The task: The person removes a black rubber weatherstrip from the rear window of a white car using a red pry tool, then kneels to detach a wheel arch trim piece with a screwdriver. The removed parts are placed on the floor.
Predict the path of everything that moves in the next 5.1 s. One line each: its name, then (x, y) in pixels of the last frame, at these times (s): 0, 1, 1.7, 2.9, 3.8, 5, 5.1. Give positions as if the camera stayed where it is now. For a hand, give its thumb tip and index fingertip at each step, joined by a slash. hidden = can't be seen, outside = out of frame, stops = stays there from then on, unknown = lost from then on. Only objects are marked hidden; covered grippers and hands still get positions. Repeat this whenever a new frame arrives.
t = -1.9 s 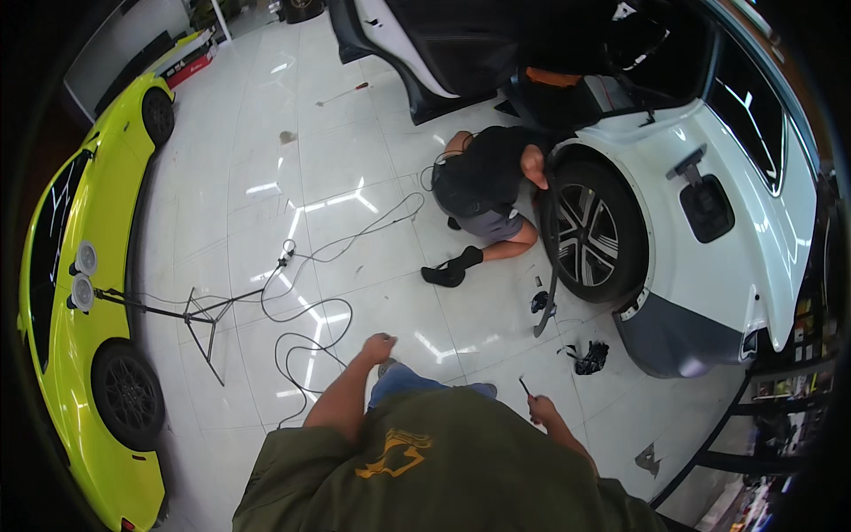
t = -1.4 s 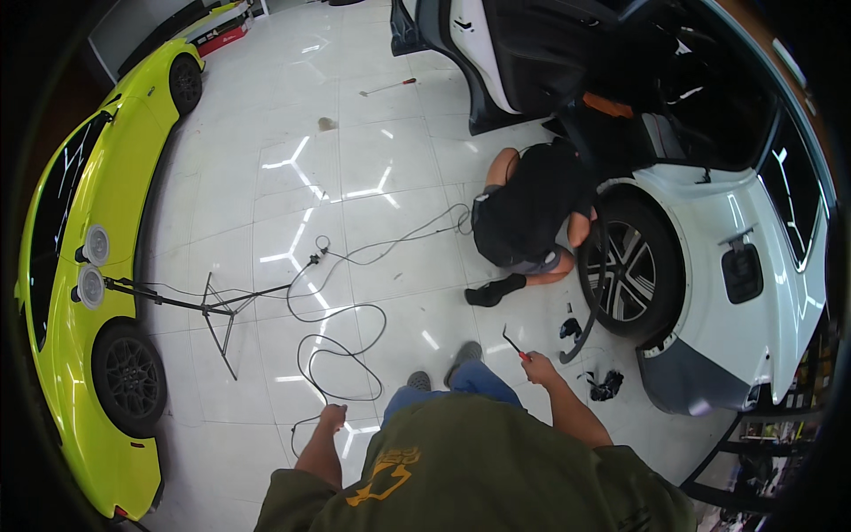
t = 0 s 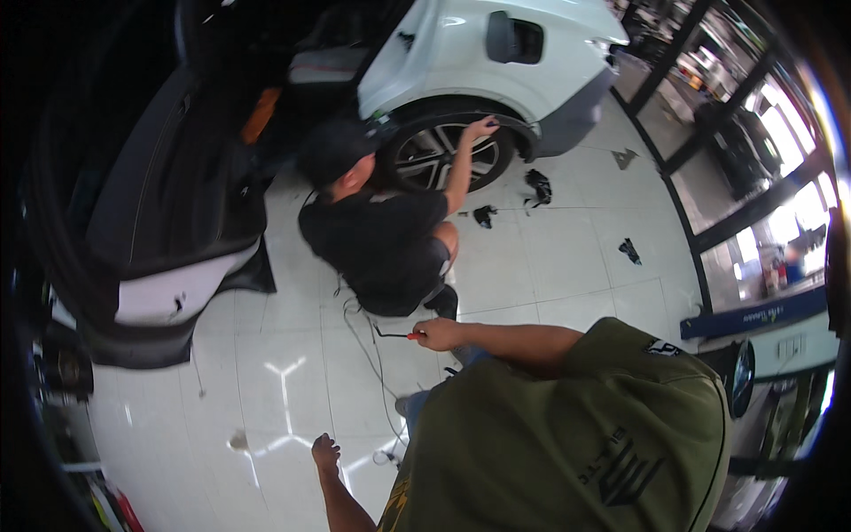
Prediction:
red-handled pry tool: (406, 335) (664, 84) outside outside outside outside outside
curved black wheel arch trim: (455, 114) (455, 114) (488, 128) (476, 115) (467, 141) (479, 110) (478, 105)
left hand: (325, 435)/(329, 435) (515, 133)/(510, 145) (480, 139)/(478, 143) (480, 128)/(483, 132) (459, 157)/(469, 159) (451, 108)/(452, 114) (448, 103)/(444, 113)
right hand: (421, 341)/(417, 335) (670, 100)/(671, 93) outside outside outside stops

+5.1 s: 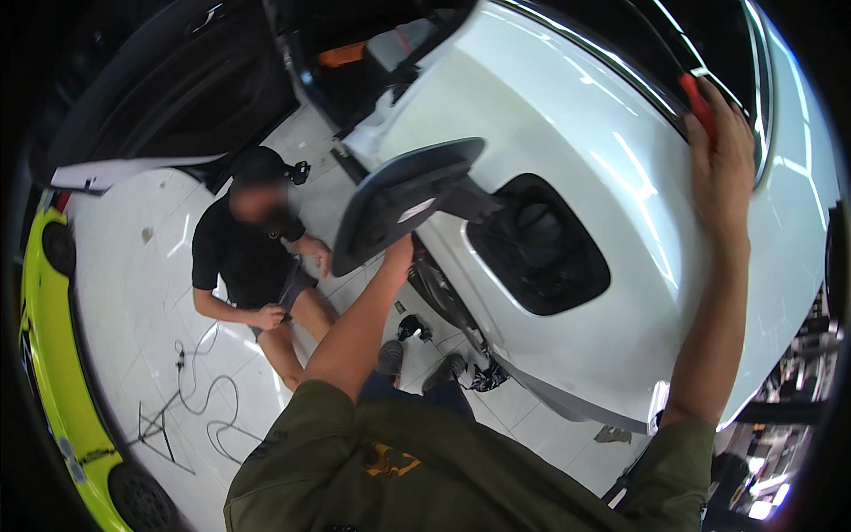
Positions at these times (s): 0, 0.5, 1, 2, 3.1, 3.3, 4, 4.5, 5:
red-handled pry tool: (678, 69) (677, 66) (683, 71) (692, 81) (687, 84) (686, 80) (689, 80) (680, 72) (682, 56)
curved black wheel arch trim: (418, 259) (422, 264) (413, 259) (426, 260) (445, 278) (447, 277) (419, 251) (423, 258) (435, 268)
left hand: (407, 218)/(410, 221) (409, 250)/(429, 253) (401, 229)/(412, 233) (420, 225)/(410, 218) (474, 291)/(419, 243) (475, 291)/(420, 243) (486, 292)/(430, 246) (481, 292)/(427, 248) (476, 292)/(421, 245)

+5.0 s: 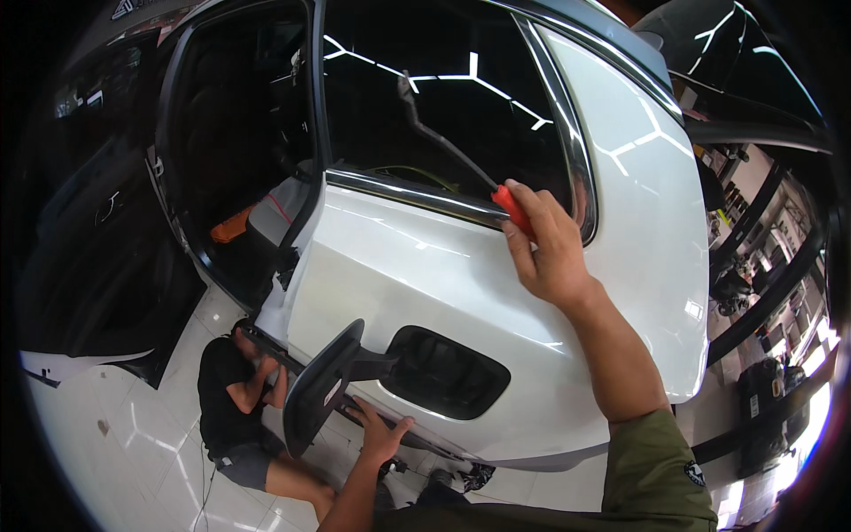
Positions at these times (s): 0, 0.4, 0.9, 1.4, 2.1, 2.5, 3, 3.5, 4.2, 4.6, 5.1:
red-handled pry tool: (479, 174) (418, 261) (420, 256) (419, 248) (423, 246) (424, 240) (427, 240) (649, 121) (657, 75) (680, 78) (671, 172)
curved black wheel arch trim: (372, 415) (370, 416) (366, 413) (357, 411) (353, 413) (349, 408) (349, 412) (351, 409) (354, 413) (351, 409) (343, 425)
left hand: (413, 420)/(352, 400) (412, 421)/(351, 400) (411, 420)/(352, 400) (364, 412)/(331, 401) (357, 414)/(349, 410) (358, 418)/(348, 413) (356, 415)/(346, 413) (355, 409)/(352, 407) (359, 407)/(359, 408) (348, 401)/(355, 403) (324, 399)/(334, 398)
right hand: (512, 229)/(512, 189) (484, 266)/(473, 249) (486, 266)/(470, 247) (479, 262)/(467, 242) (481, 264)/(469, 245) (483, 263)/(473, 239) (478, 266)/(483, 246) (670, 142)/(688, 128) (670, 104)/(677, 99) (680, 100)/(681, 100) (685, 190)/(690, 175)

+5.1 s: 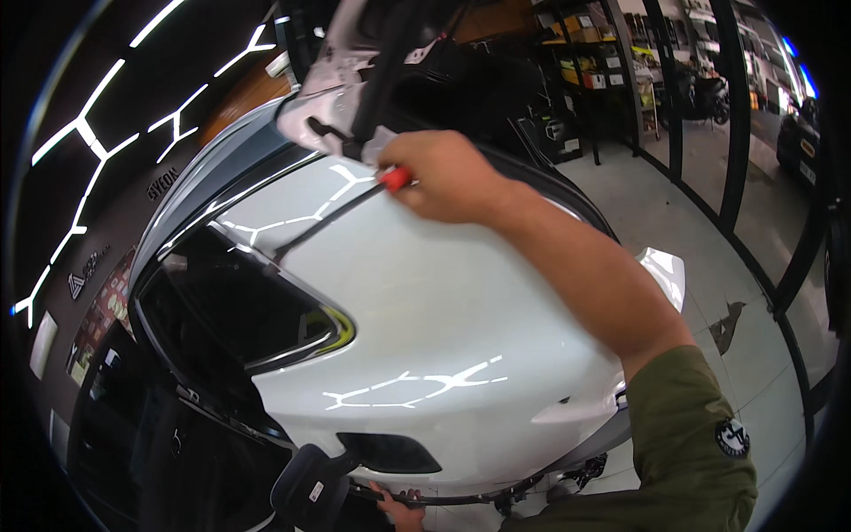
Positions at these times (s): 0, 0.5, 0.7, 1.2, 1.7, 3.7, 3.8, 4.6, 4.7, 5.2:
red-handled pry tool: (356, 202) (333, 248) (340, 242) (328, 244) (346, 214) (367, 180) (366, 181) (366, 178) stops
curved black wheel arch trim: (406, 500) (408, 500) (409, 500) (412, 500) (414, 506) (421, 510) (421, 511) stops
left hand: (377, 490)/(390, 484) (380, 476)/(398, 464) (382, 472)/(397, 458) (379, 484)/(391, 479) (388, 498)/(399, 496) (397, 502)/(408, 502) (396, 502)/(406, 502) (398, 507)/(406, 509) stops
right hand: (397, 186)/(388, 167) (367, 214)/(374, 203) (378, 208)/(376, 199) (377, 201)/(377, 193) (396, 190)/(383, 165) (400, 177)/(385, 154) stops

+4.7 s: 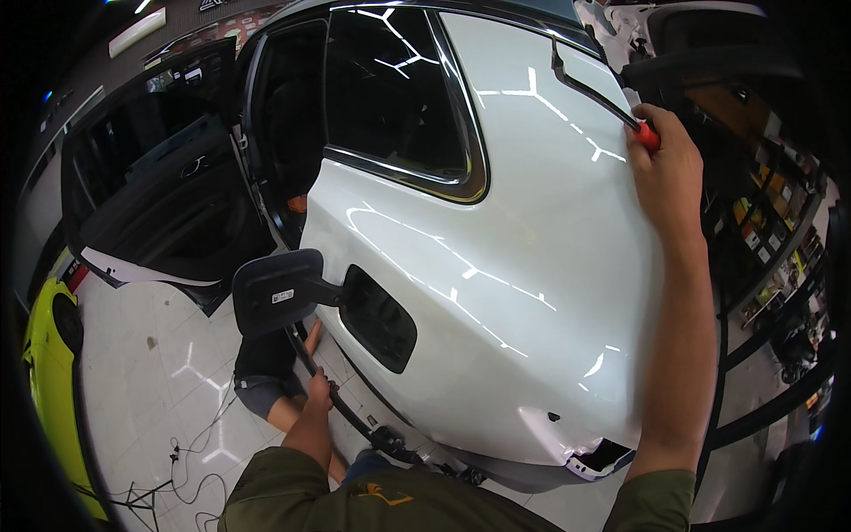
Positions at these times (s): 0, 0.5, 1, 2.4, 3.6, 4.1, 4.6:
curved black wheel arch trim: (328, 391) (329, 392) (333, 390) (318, 380) (320, 389) (281, 405) (297, 419)
left hand: (319, 367)/(324, 373) (322, 368)/(327, 375) (323, 368)/(328, 374) (320, 369)/(328, 377) (330, 402)/(333, 408) (293, 406)/(297, 410) (308, 423)/(305, 422)
right hand: (637, 135)/(641, 111) (640, 137)/(643, 112) (635, 139)/(643, 113) (673, 128)/(689, 121) (664, 64)/(676, 77) unknown

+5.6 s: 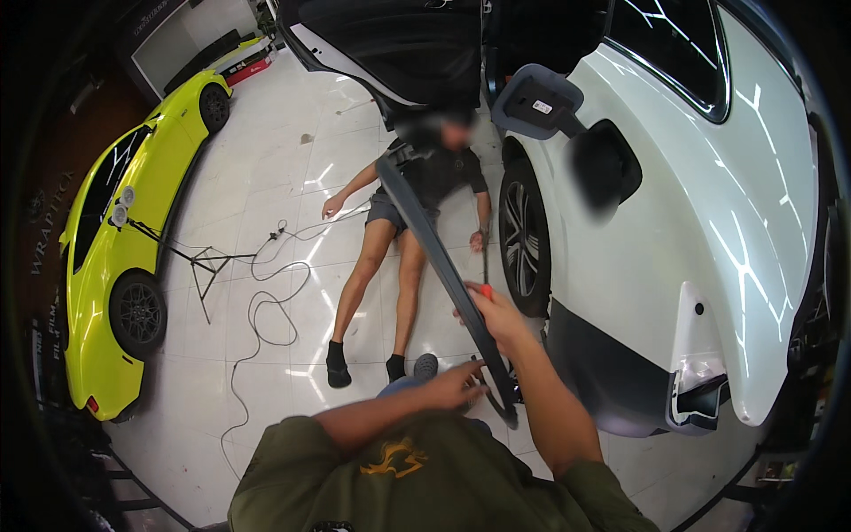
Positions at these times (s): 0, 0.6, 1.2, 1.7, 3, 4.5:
red-handled pry tool: (485, 273) (480, 392) (478, 307) (452, 326) (427, 325) (342, 249)
curved black wheel arch trim: (452, 282) (419, 338) (384, 363) (356, 372) (354, 351) (365, 405)
left hand: (482, 390)/(479, 359) (397, 244)/(400, 238) (397, 333)/(396, 289) (372, 365)/(376, 306) (360, 372)/(348, 316) (284, 266)/(319, 234)
right hand: (470, 290)/(458, 286) (476, 417)/(471, 412) (441, 311)/(447, 305) (419, 325)/(425, 318) (377, 332)/(384, 323) (332, 284)/(340, 267)

